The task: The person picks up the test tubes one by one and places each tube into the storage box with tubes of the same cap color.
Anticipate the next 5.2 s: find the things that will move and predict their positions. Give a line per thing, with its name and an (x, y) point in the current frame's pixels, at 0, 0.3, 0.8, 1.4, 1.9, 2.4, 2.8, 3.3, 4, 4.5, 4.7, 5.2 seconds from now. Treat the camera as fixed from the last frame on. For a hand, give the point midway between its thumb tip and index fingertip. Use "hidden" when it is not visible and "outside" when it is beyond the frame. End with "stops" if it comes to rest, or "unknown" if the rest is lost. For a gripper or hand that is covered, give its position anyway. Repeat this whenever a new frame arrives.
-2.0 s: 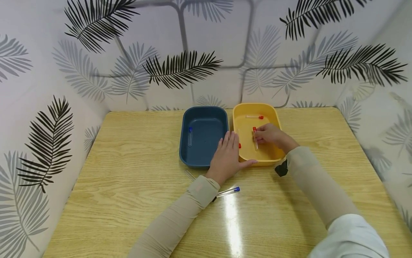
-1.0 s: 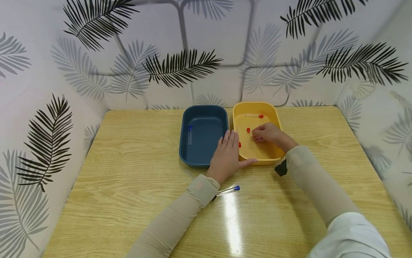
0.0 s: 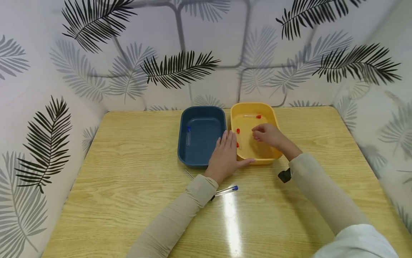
blue-capped clear test tube: (227, 190) (227, 190) (227, 190) (227, 190) (227, 190) (226, 190) (226, 189) (226, 190) (224, 185) (212, 166) (207, 162) (196, 137)
left hand: (242, 145) (242, 144) (236, 139) (219, 168) (225, 184) (227, 185) (226, 185) (226, 185) (222, 182) (215, 167) (209, 160) (199, 135)
right hand: (250, 132) (252, 133) (245, 134) (229, 142) (221, 149) (220, 150) unknown

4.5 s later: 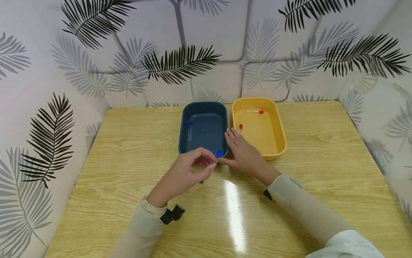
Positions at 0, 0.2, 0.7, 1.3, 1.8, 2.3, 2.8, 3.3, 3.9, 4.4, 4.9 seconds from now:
blue-capped clear test tube: (213, 161) (208, 157) (197, 133) (198, 109) (201, 102) (204, 109) (208, 116) (209, 120) (209, 122) (210, 122) (219, 126)
left hand: (215, 162) (210, 155) (200, 131) (201, 109) (204, 103) (206, 110) (210, 117) (211, 120) stops

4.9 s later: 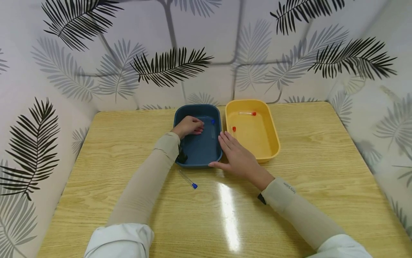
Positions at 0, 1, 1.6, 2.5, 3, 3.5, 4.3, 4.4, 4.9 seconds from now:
left hand: (205, 125) (207, 115) (197, 136) (187, 178) (192, 180) stops

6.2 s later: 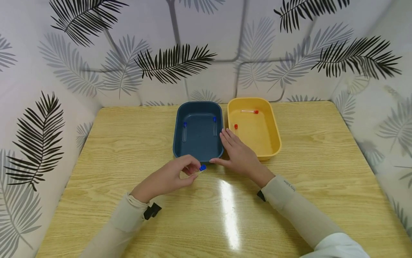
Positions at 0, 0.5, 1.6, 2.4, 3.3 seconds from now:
blue-capped clear test tube: (195, 173) (193, 149) (197, 135) (200, 139) (202, 141)
left hand: (200, 170) (196, 144) (199, 129) (202, 135) (203, 138)

